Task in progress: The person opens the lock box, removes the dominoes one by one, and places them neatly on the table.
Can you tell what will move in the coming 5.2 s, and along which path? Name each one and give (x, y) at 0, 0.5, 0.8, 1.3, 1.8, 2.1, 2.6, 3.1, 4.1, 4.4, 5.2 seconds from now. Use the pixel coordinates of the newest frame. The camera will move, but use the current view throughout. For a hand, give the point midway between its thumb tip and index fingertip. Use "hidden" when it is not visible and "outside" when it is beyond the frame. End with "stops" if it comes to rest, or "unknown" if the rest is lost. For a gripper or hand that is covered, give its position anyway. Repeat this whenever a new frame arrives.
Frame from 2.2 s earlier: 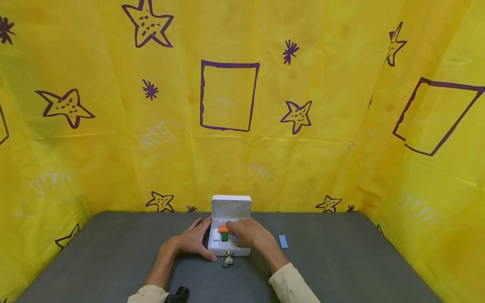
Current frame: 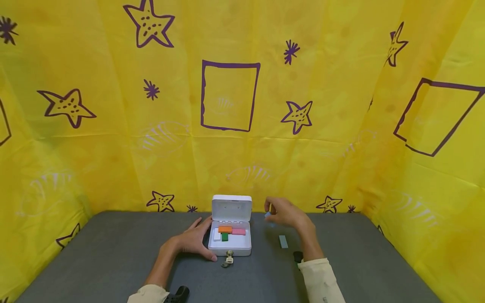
light blue domino: (268, 215) (289, 229) (290, 237) (290, 242) stops
right hand: (264, 218) (283, 226) (289, 235) (289, 238) (289, 238) (285, 244) (285, 246) (286, 246) (282, 239) (271, 232) (242, 232)

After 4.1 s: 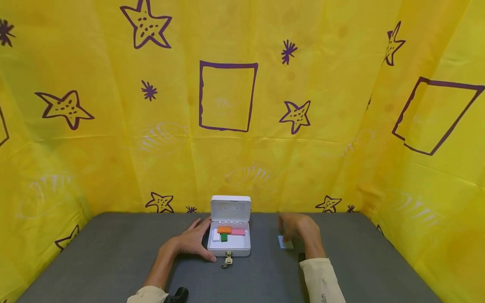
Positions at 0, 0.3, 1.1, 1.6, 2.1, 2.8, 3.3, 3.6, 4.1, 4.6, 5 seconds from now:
pink domino: (237, 231) (237, 231) (237, 231) (235, 233) (234, 233) (234, 237) (234, 238) (232, 235) (245, 224) (263, 218) (273, 216)
right hand: (281, 239) (270, 233) (241, 233) (233, 240) (234, 241) (228, 239) (230, 243) (230, 238) (242, 229) (259, 219) (268, 217)

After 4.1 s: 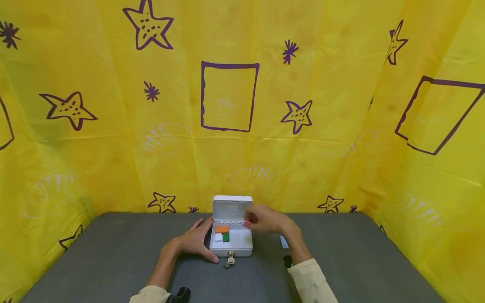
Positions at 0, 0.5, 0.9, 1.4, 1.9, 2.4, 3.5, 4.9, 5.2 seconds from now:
pink domino: (247, 224) (265, 218) (275, 216) (289, 222) (298, 235) (298, 241) stops
right hand: (244, 229) (260, 219) (270, 217) (285, 225) (297, 238) (298, 244) (296, 245) (258, 226) (240, 230)

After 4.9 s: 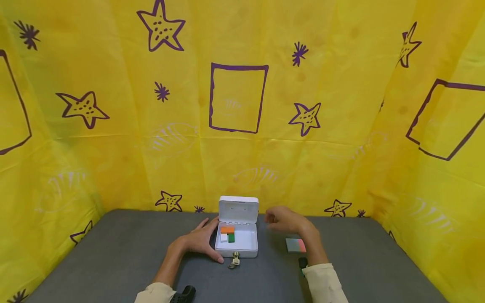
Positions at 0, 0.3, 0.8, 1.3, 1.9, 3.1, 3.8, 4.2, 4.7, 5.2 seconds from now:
orange domino: (227, 230) (227, 230) hidden hidden (228, 237) (232, 231) (243, 225) (258, 221) (279, 218) (293, 219)
right hand: (264, 227) (246, 230) (223, 239) (223, 242) (224, 243) (227, 234) (236, 225) (252, 219) (273, 213) (289, 216)

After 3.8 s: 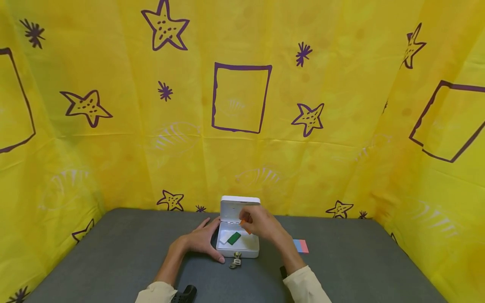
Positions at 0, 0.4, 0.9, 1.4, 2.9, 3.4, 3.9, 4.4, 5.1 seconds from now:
orange domino: (245, 226) (260, 221) (281, 219) (295, 220) (310, 246) stops
right hand: (238, 225) (254, 219) (275, 214) (291, 217) (311, 247) (310, 246) (302, 237) (284, 228) (249, 231)

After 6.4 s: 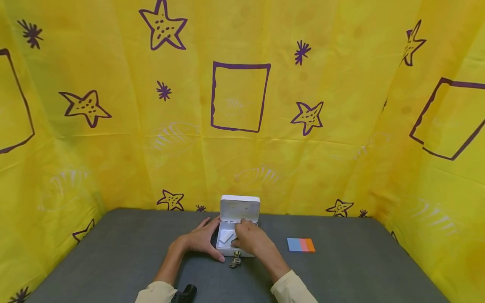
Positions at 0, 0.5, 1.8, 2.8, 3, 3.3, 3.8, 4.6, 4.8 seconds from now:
green domino: hidden hidden (240, 232) (263, 219) (269, 218) (275, 216) (283, 216) (295, 217) (299, 218)
right hand: (231, 242) (234, 244) (236, 231) (259, 219) (263, 217) (270, 215) (278, 214) (292, 216) (296, 217)

